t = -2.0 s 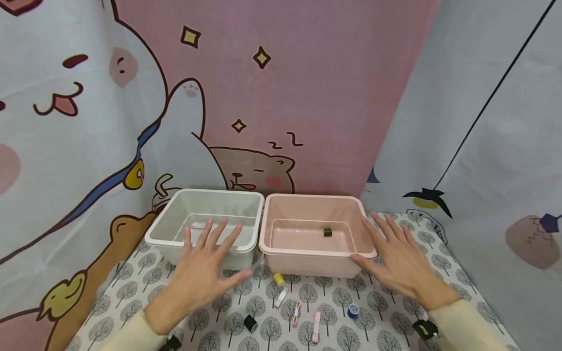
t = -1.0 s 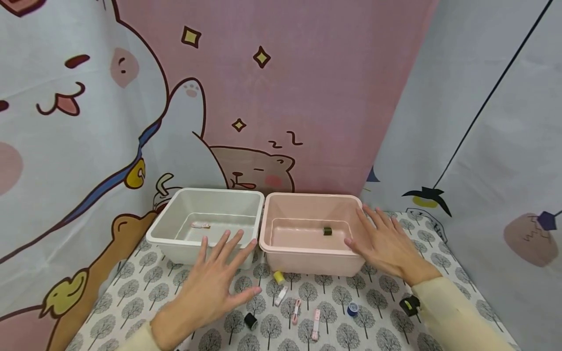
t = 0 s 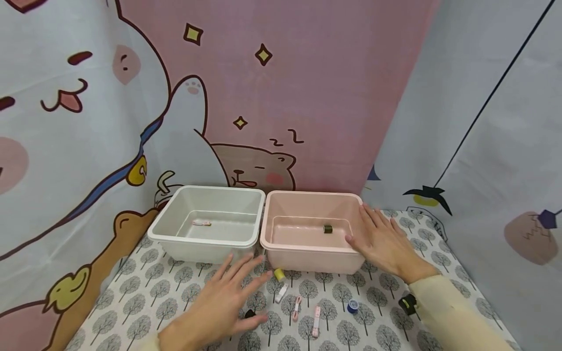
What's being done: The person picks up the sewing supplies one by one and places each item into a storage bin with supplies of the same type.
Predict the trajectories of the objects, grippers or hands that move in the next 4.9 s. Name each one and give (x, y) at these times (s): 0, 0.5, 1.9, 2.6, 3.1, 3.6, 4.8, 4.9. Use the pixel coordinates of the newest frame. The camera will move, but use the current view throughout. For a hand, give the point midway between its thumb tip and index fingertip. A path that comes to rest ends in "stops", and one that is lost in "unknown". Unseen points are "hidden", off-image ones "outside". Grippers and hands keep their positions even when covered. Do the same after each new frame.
black thread spool: (250, 315) (250, 315) (254, 313) (269, 285) (275, 260) (280, 223) (292, 187) (293, 187)
left hand: (276, 295) (272, 312) (266, 320) (279, 290) (285, 263) (290, 225) (302, 190) (302, 189)

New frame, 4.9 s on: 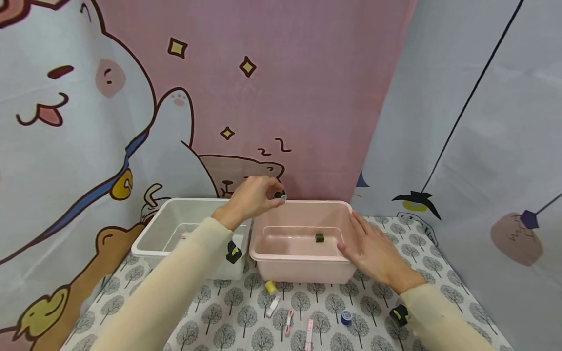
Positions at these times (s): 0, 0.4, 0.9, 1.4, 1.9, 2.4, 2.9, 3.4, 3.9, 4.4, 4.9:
black thread spool: (280, 195) (291, 238) stops
left hand: (290, 197) (292, 196) (297, 215) (315, 249) (340, 284) (356, 305) (363, 315) (359, 319) stops

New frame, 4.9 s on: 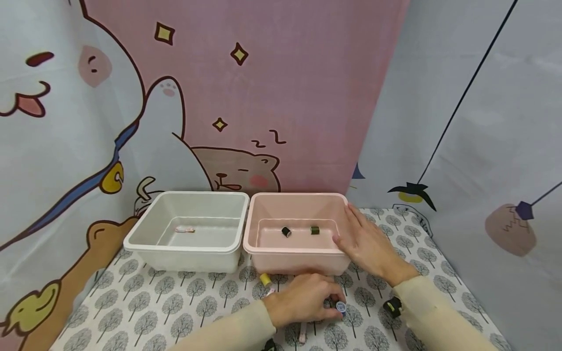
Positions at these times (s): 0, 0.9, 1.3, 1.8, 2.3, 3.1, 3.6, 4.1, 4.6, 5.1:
blue thread spool: (340, 307) (340, 307) (337, 303) (329, 290) (322, 273) (302, 236) (296, 223) (291, 210) (283, 199) (275, 196)
left hand: (351, 313) (349, 311) (348, 306) (341, 291) (333, 274) (313, 236) (308, 222) (301, 210) (294, 202) (287, 199)

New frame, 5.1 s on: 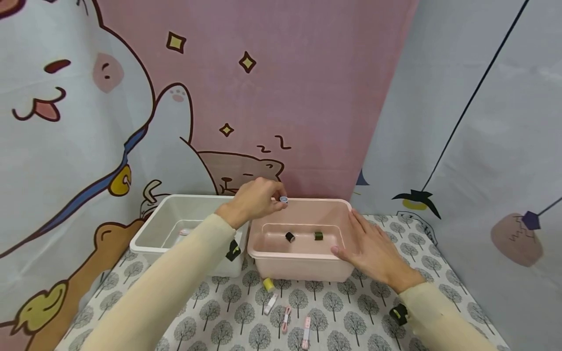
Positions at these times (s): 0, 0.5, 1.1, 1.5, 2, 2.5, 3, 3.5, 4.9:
blue thread spool: (284, 200) (278, 234) stops
left hand: (292, 204) (293, 196) (297, 197) (301, 206) (309, 228) (310, 249) (315, 272) (321, 299) (318, 337)

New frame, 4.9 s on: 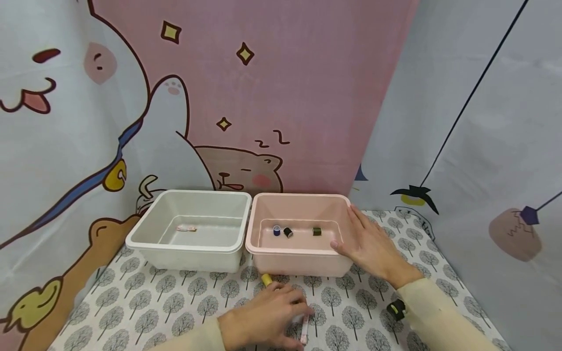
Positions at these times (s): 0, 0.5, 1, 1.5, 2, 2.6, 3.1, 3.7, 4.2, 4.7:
folded pink measuring tape: (305, 330) (304, 330) (304, 328) (304, 322) (299, 309) (295, 288) (286, 268) (265, 236) (249, 216) (235, 200)
left hand: (317, 332) (317, 332) (317, 333) (316, 325) (312, 310) (306, 289) (297, 271) (276, 239) (259, 218) (244, 200)

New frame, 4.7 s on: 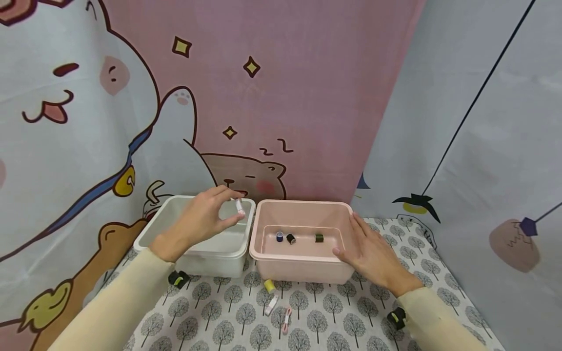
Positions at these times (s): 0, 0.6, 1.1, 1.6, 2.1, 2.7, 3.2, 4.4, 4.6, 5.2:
folded pink measuring tape: (240, 207) (233, 198) (236, 198) hidden hidden hidden hidden hidden hidden hidden
left hand: (249, 206) (243, 198) (245, 197) (247, 199) (255, 212) (263, 235) (271, 251) (288, 295) (292, 305) (296, 317)

